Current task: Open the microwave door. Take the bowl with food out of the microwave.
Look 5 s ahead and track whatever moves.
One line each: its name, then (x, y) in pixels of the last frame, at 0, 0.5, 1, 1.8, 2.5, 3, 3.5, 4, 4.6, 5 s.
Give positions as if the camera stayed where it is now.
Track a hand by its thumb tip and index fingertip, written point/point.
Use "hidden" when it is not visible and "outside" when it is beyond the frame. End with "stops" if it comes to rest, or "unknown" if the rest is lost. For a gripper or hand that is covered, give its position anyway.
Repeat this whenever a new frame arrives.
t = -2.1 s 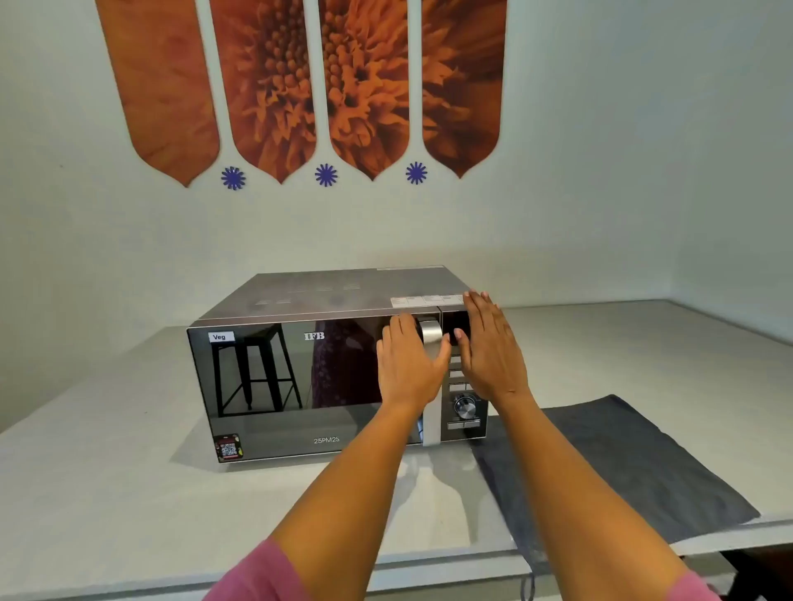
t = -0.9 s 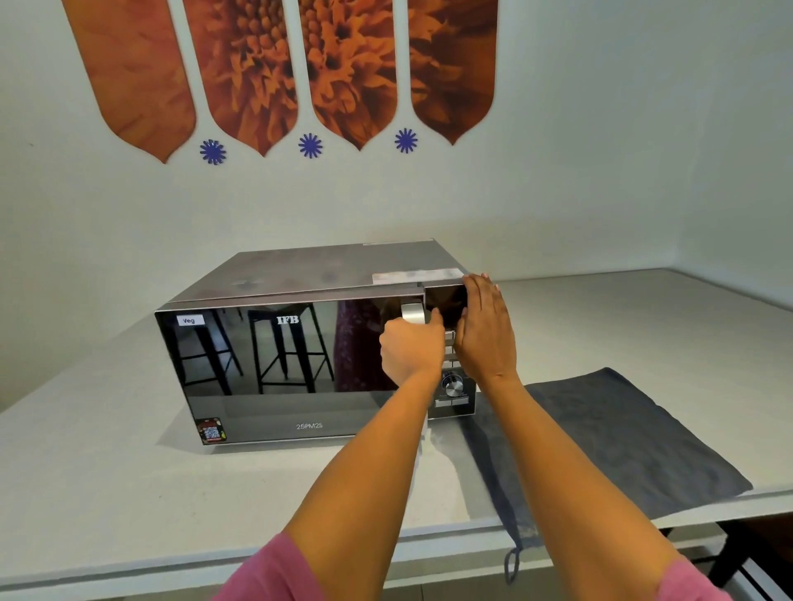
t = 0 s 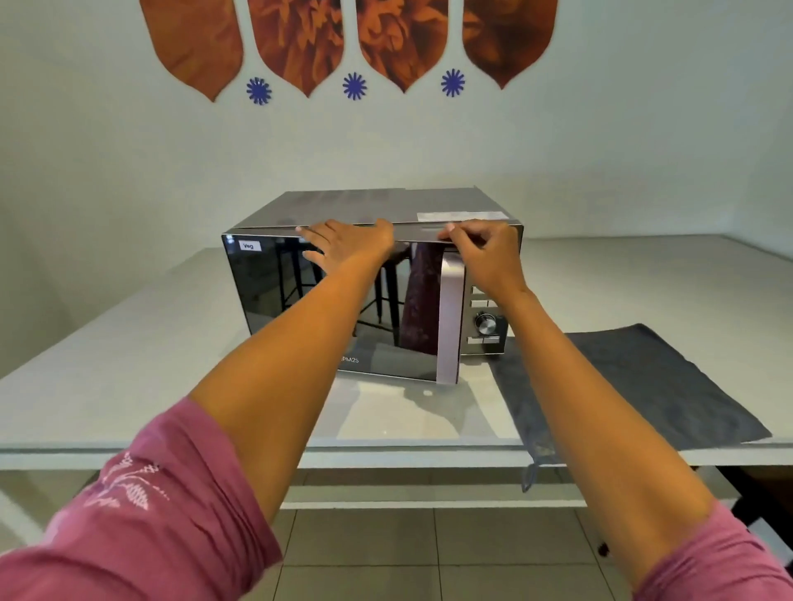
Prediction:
microwave door: (341, 307) (336, 334) (297, 376) (171, 403) (162, 401) (171, 399) (142, 387) stops
left hand: (372, 229)/(315, 228) (310, 248)/(250, 229) (274, 261)/(254, 241) (193, 260)/(206, 240) (200, 249)/(195, 248) (233, 258)/(216, 252) (303, 299)/(294, 258) (330, 281)/(318, 278) (322, 255)/(329, 272) (317, 257)/(335, 274)
right hand: (451, 226)/(440, 232) (421, 232)/(400, 265) (281, 265)/(271, 284) (120, 323)/(89, 312) (118, 338)/(78, 310) (244, 334)/(231, 314) (330, 334)/(323, 322) (389, 291)/(379, 293) (388, 273)/(383, 278) (390, 264)/(375, 278)

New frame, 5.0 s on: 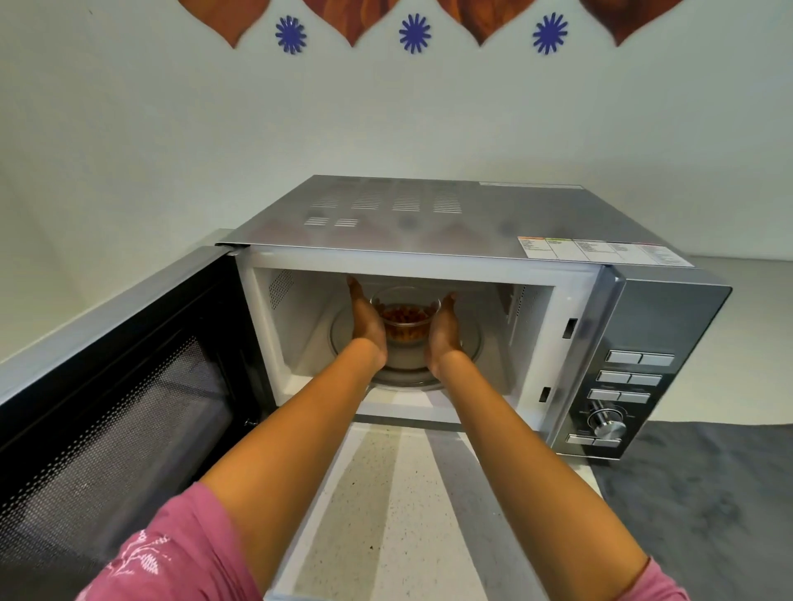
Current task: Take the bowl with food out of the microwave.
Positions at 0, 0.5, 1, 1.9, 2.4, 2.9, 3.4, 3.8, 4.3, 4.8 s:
glass bowl with food: (405, 317) (409, 324) (427, 345) (536, 479) (703, 538) outside outside outside outside outside
left hand: (350, 277)/(372, 296) (356, 277)/(376, 295) (372, 302)/(395, 312) (468, 418)/(500, 426) (643, 451)/(665, 462) (770, 453)/(782, 477) (785, 434)/outside (792, 431)/outside outside outside
right hand: (452, 293)/(426, 304) (450, 296)/(421, 309) (466, 316)/(440, 325) (601, 465)/(552, 445) outside/(729, 508) outside outside outside outside outside

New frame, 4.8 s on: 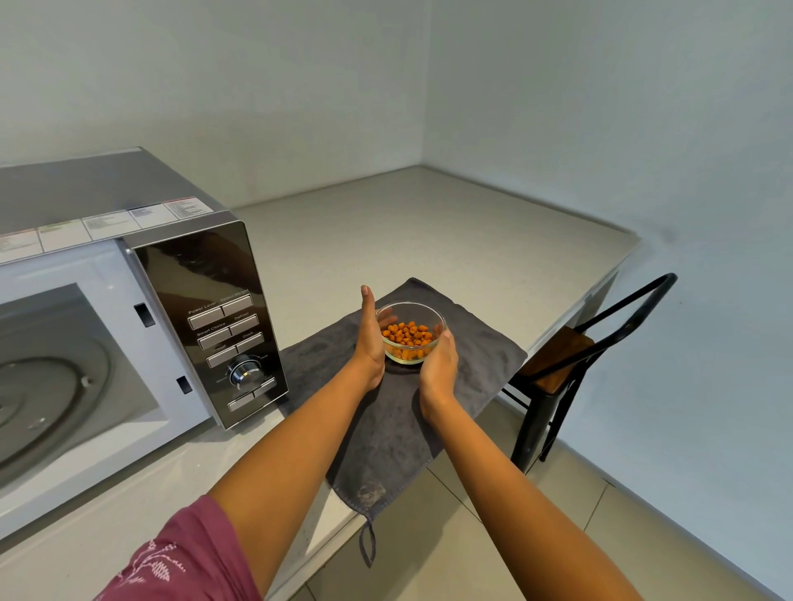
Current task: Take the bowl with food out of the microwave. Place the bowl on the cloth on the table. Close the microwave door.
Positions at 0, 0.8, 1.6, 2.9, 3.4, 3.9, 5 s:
left hand: (367, 291)/(398, 310) (364, 296)/(385, 310) (292, 272)/(294, 242) unknown
right hand: (448, 337)/(436, 325) (460, 333)/(439, 331) (314, 343)/(321, 309) unknown

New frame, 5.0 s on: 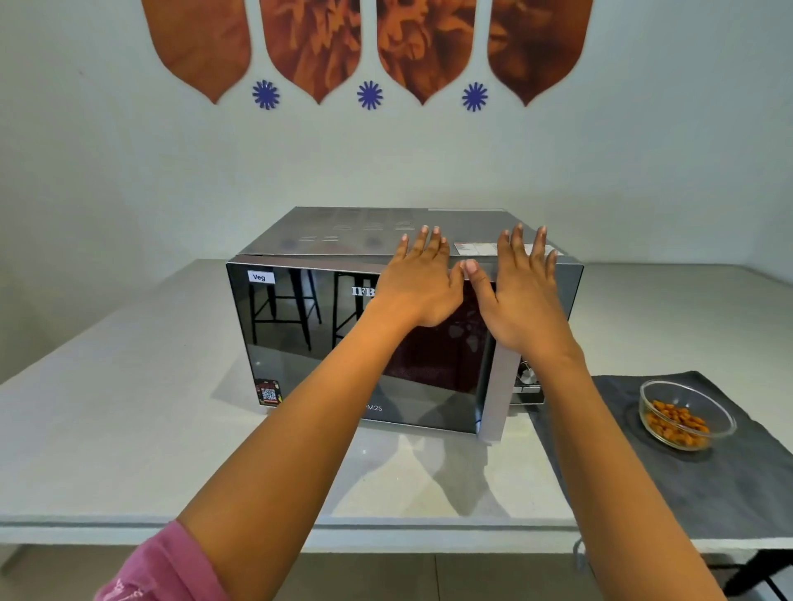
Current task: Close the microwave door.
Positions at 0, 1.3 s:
right hand: (469, 263)/(507, 233) (476, 246)/(504, 211)

